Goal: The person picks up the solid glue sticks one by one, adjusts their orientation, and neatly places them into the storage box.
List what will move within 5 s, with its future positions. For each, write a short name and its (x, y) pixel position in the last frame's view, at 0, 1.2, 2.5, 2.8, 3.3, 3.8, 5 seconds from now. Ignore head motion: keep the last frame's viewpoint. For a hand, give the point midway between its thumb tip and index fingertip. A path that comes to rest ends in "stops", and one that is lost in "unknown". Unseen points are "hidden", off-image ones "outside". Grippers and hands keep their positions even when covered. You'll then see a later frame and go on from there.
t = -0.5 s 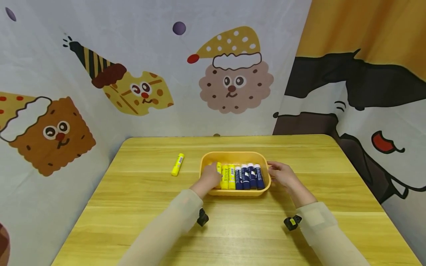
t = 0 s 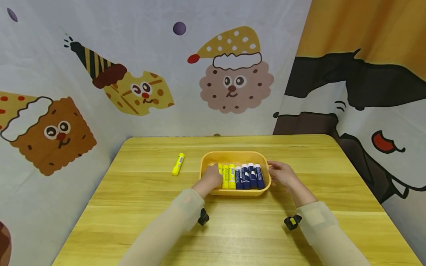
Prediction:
yellow glue stick: (220, 174) (209, 176) stops
yellow glue stick: (178, 165) (178, 165) (178, 165) (178, 165) (179, 164) (179, 163) (189, 158)
left hand: (220, 170) (213, 150) (182, 154) (182, 156) (180, 159) (180, 156) (190, 150)

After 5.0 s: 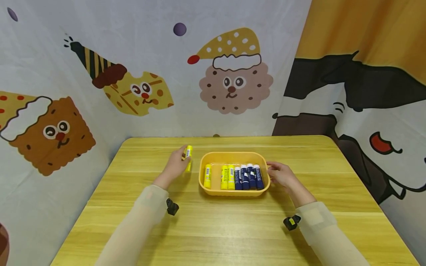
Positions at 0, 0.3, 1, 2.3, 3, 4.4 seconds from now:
yellow glue stick: (188, 158) (193, 158) (208, 162) (219, 173) (220, 175) (215, 176)
left hand: (189, 151) (195, 151) (210, 154) (219, 167) (219, 171) (194, 156)
right hand: (269, 166) (269, 166) (269, 166) (268, 166) (268, 166) (276, 156)

